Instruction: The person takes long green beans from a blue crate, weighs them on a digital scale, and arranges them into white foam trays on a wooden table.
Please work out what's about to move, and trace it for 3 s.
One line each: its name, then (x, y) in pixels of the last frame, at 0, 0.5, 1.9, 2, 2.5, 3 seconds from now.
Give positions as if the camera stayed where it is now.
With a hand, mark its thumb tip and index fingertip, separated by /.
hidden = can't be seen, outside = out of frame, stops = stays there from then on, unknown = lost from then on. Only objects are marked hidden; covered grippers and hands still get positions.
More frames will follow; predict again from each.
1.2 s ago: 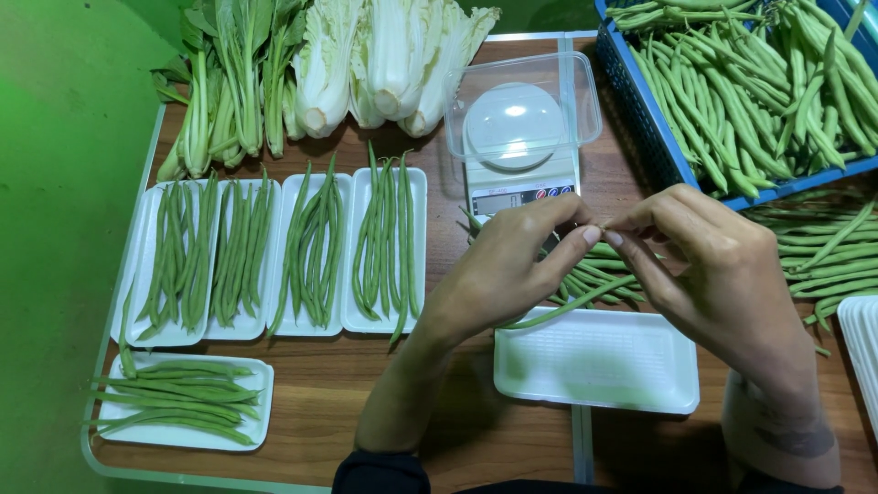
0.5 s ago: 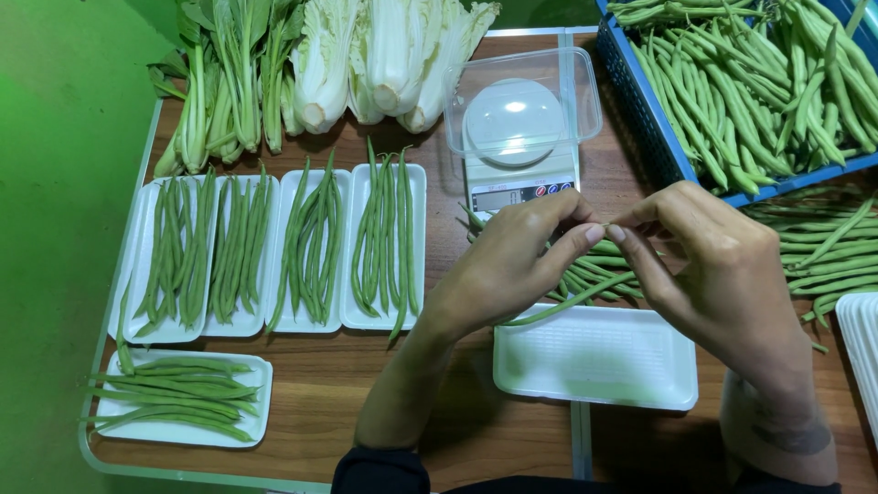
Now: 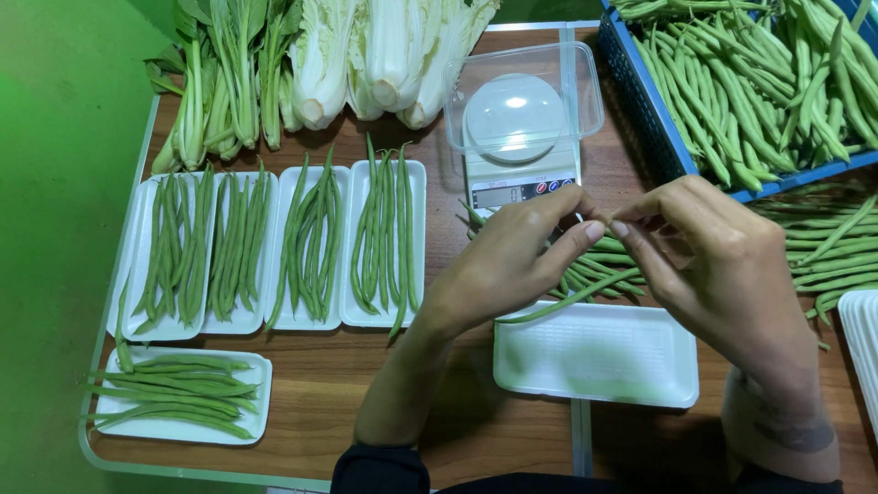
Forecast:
long green bean: (601, 224) (555, 269) (587, 224) (604, 202) (564, 63) (538, 117)
left hand: (602, 229)/(592, 237) (588, 235)/(586, 236) (574, 242)/(573, 243) (556, 230)/(557, 227) (447, 144)/(449, 106) (465, 150)/(460, 101)
right hand: (612, 232)/(626, 227) (618, 224)/(630, 213) (651, 205)/(664, 169) (696, 189)/(695, 156) (632, 92)/(653, 84) (521, 223)/(530, 199)

